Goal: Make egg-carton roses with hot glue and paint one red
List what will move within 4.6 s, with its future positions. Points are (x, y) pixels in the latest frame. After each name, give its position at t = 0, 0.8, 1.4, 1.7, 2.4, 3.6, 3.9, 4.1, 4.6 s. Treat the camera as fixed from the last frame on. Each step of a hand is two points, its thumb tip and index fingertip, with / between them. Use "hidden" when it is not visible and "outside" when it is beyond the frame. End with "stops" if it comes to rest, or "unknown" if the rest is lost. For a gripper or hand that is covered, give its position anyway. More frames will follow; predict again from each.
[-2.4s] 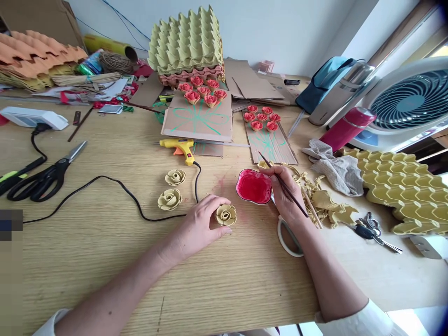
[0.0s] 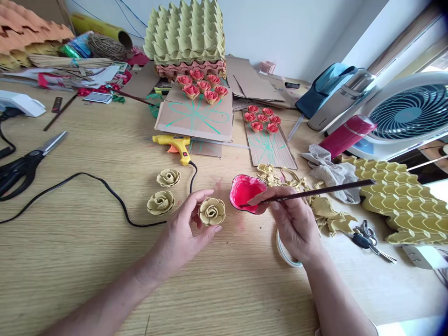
egg-carton rose: (212, 212) (186, 192) (213, 216) (213, 217) (217, 219) (220, 222) stops
long dark paintbrush: (305, 194) (298, 199) (311, 193) (313, 195) (319, 197) (293, 245) (297, 245) (297, 249) (298, 245)
left hand: (216, 223)/(214, 196) (197, 203)/(187, 177) (212, 227)/(213, 202) (215, 228)/(217, 204) (215, 232)/(219, 209) (222, 236)/(224, 210) stops
right hand: (270, 203)/(256, 200) (270, 206)/(255, 203) (269, 204)/(259, 200) (270, 204)/(260, 199) (293, 203)/(285, 199) (264, 241)/(246, 242) (265, 240)/(247, 243) (265, 242)/(248, 245) (263, 241)/(247, 241)

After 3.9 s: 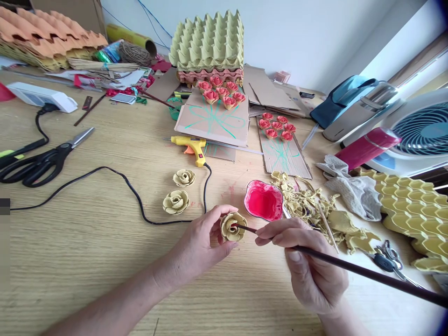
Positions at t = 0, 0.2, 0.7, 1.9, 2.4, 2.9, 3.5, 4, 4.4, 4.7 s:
egg-carton rose: (233, 227) (233, 226) (233, 226) (232, 225) (228, 222) stops
long dark paintbrush: (328, 259) (329, 262) (329, 259) (328, 274) (351, 228) (326, 206) (330, 273) (303, 277) stops
left hand: (235, 241)/(238, 215) (233, 239)/(237, 214) (236, 240)/(237, 215) (233, 238)/(236, 215) (229, 235)/(232, 210) (229, 231)/(233, 207) (231, 235)/(235, 207) (232, 236)/(236, 211) stops
right hand: (289, 250)/(271, 251) (290, 252)/(272, 253) (286, 250)/(270, 249) (285, 263)/(267, 260) (306, 227)/(295, 222) (289, 214)/(281, 211) (300, 263)/(283, 257) (284, 271)/(265, 263) (285, 274)/(265, 266) (286, 274)/(266, 267)

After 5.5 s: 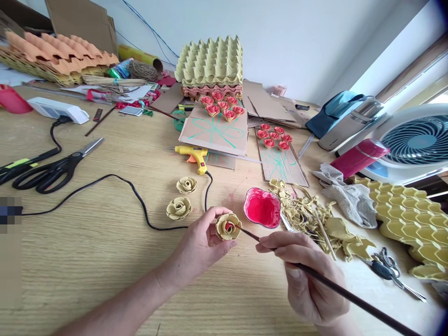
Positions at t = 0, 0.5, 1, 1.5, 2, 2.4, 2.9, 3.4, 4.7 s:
long dark paintbrush: (315, 274) (324, 219) (329, 222) (342, 226) (332, 225) (334, 229) (336, 248) (344, 233) (321, 279)
left hand: (236, 242)/(232, 219) (236, 237)/(230, 211) (236, 238)/(230, 215) (239, 238)/(233, 214) (244, 244)/(240, 219) (243, 242)/(241, 219) (242, 241)/(239, 218) (236, 244)/(233, 220) (233, 240)/(233, 218)
right hand: (289, 264)/(274, 257) (285, 221)/(275, 218) (285, 221)/(272, 216) (307, 228)/(298, 222) (297, 229)/(288, 226) (294, 231)/(287, 228) (294, 243)/(282, 242) (300, 229)/(291, 224) (288, 268)/(271, 262)

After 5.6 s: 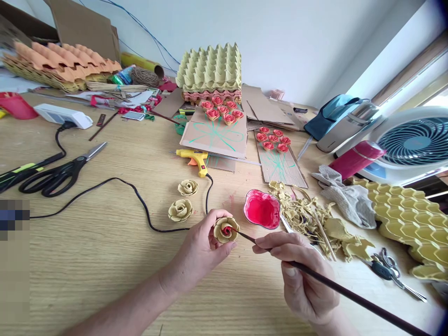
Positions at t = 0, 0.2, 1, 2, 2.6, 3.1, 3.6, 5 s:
long dark paintbrush: (315, 275) (308, 277) (286, 285) (290, 282) (281, 287) (283, 290) (350, 233) (295, 279)
right hand: (284, 267)/(271, 260) (273, 266)/(264, 257) (278, 291)/(260, 278) (273, 276)/(258, 268) (276, 283)/(255, 274) (273, 281)/(251, 278) (298, 229)/(290, 223) (275, 278)/(263, 267)

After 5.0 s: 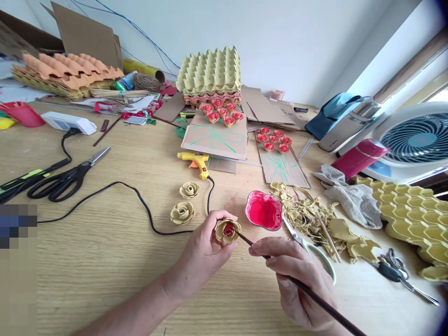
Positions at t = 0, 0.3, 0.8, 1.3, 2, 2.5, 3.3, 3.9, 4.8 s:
long dark paintbrush: (298, 282) (301, 282) (330, 247) (331, 258) (330, 266) (336, 266) (327, 272) (335, 226) (344, 242)
left hand: (233, 242)/(234, 220) (234, 241)/(231, 219) (243, 245)/(241, 226) (240, 245)/(245, 232) (241, 243)/(244, 229) (244, 244)/(243, 226) (241, 245)/(235, 221) (236, 243)/(231, 219) (239, 239)/(234, 216)
right hand: (278, 281)/(265, 269) (282, 282)/(269, 269) (297, 245)/(286, 242) (294, 252)/(279, 250) (293, 258)/(279, 255) (298, 255)/(284, 253) (290, 259)/(276, 257) (292, 225)/(280, 220) (307, 238)/(295, 234)

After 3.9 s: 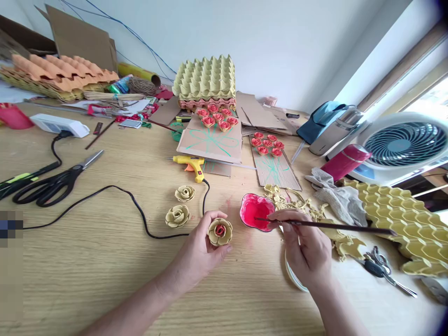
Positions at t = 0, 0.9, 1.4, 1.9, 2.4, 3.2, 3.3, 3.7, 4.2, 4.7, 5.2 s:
long dark paintbrush: (322, 225) (329, 240) (285, 280) (286, 281) (278, 283) (273, 286) (271, 288) (281, 286) (303, 276) (316, 228) (304, 224)
left hand: (231, 245)/(226, 221) (234, 241)/(229, 218) (237, 246)/(230, 221) (233, 246)/(230, 224) (230, 246)/(227, 223) (230, 245)/(226, 223) (230, 245)/(226, 224) (230, 244)/(224, 222) (227, 242)/(225, 219) stops
right hand: (284, 225)/(273, 221) (297, 237)/(286, 233) (265, 271)/(251, 263) (264, 268)/(251, 262) (263, 271)/(248, 268) (263, 273)/(242, 269) (261, 274)/(241, 271) (262, 272)/(247, 268) (276, 267)/(264, 257) (279, 229)/(269, 223) (277, 228)/(263, 221)

